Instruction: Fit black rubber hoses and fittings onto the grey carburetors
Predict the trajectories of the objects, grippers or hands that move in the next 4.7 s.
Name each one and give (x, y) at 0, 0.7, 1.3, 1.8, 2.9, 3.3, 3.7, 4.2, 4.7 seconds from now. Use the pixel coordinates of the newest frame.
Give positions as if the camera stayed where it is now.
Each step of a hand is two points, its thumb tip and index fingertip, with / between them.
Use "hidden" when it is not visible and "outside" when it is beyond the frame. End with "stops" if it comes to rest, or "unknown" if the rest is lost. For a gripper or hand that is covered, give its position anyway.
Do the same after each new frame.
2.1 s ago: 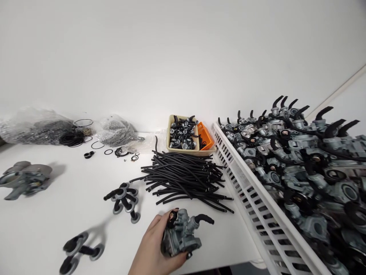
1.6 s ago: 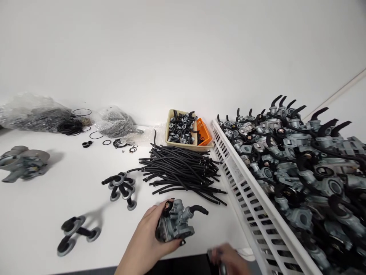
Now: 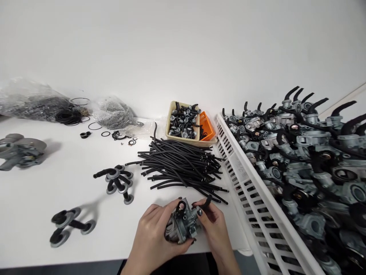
metal cap fitting with curved black rubber tip: (203, 207) (202, 204) (201, 203) (199, 206) (201, 209) (201, 210) (200, 204) stops
left hand: (181, 229)/(181, 202) (179, 226)/(177, 199) (181, 224)/(178, 201) (178, 226)/(176, 201) (178, 227)/(178, 203) (176, 228)/(175, 202) (176, 227)/(175, 201) (176, 225)/(173, 197) (176, 227)/(173, 199)
right hand: (197, 207)/(195, 205) (200, 211)/(195, 199) (197, 203)/(203, 188) (204, 211)/(200, 195) (196, 208)/(193, 206) (201, 211)/(199, 195) (197, 207)/(198, 190) (200, 206)/(203, 185) (198, 209)/(207, 183)

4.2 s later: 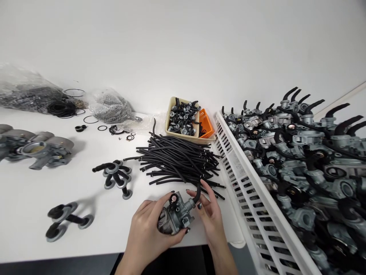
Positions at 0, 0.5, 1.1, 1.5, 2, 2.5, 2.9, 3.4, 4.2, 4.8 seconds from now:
grey carburetor: (174, 215) (175, 216) (172, 217) (165, 219) (160, 219) (157, 216) (143, 207) (148, 211) (157, 204) (156, 205)
long black rubber hose: hidden hidden hidden hidden hidden hidden hidden hidden (240, 254) (235, 238)
metal cap fitting with curved black rubber tip: (196, 197) (197, 200) (197, 202) (188, 194) (179, 189) (173, 187) (139, 174) (150, 175) (147, 174) (153, 181)
left hand: (175, 219)/(173, 192) (175, 221)/(173, 194) (175, 226)/(170, 195) (169, 221)/(161, 194) (160, 217)/(156, 192) (158, 213)/(152, 189) (130, 209)/(139, 187) (128, 197)/(160, 193) (142, 197)/(154, 181) (157, 204)/(148, 184)
right hand: (199, 200)/(202, 180) (197, 204)/(205, 179) (195, 206)/(200, 178) (194, 194)/(189, 182) (177, 187)/(177, 188) (176, 185)/(169, 178) (203, 162)/(198, 158) (195, 167)/(191, 166) (198, 233)/(194, 229) (197, 225)/(195, 225)

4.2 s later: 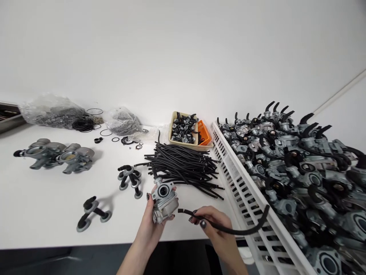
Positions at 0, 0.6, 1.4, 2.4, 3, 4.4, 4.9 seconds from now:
grey carburetor: (165, 200) (164, 200) (162, 202) (165, 204) (166, 209) (184, 233) (178, 215)
long black rubber hose: (232, 231) (230, 223) (226, 244) (219, 223) (183, 178) (167, 226) (175, 223)
metal cap fitting with curved black rubber tip: (156, 175) (161, 180) (158, 179) (161, 179) (164, 181) (193, 206) (181, 187)
left hand: (153, 192)/(161, 183) (165, 197)/(157, 184) (166, 201)/(154, 188) (164, 199)/(158, 185) (159, 204)/(161, 186) (181, 208)/(189, 205) (171, 203)/(175, 188)
right hand: (199, 217)/(196, 216) (198, 215)/(196, 215) (187, 220)/(189, 227) (188, 218)/(191, 218) (185, 209)/(188, 194) outside/(180, 212) (198, 223)/(193, 199)

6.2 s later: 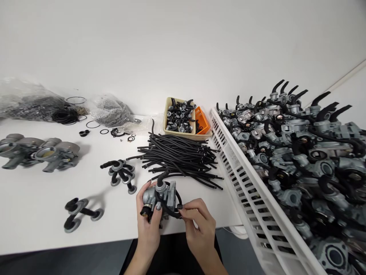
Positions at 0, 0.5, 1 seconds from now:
left hand: (158, 200)/(148, 184) (159, 196)/(151, 180) (160, 194)/(155, 180)
right hand: (186, 210)/(176, 218) (175, 213)/(179, 181) (171, 210)/(177, 182)

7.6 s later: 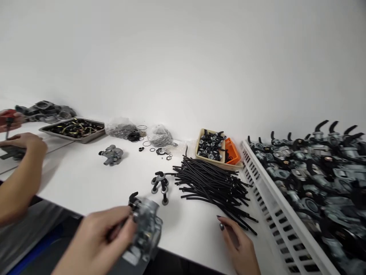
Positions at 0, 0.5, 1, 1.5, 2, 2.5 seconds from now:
grey carburetor: (142, 229) (201, 220) (201, 220) (203, 223) (204, 221) (206, 221)
metal cap fitting with curved black rubber tip: hidden hidden (203, 143) (216, 137) (214, 171) (227, 211)
left hand: (136, 217)/(116, 244) (205, 215)/(200, 225) (208, 240)/(199, 199) (210, 255)/(200, 199) (208, 243)/(203, 200) (212, 239)/(206, 197)
right hand: (223, 227)/(218, 219) (225, 189)/(219, 185) (199, 141)/(201, 139) (210, 135)/(211, 134) (218, 173)/(217, 168) (227, 211)/(228, 211)

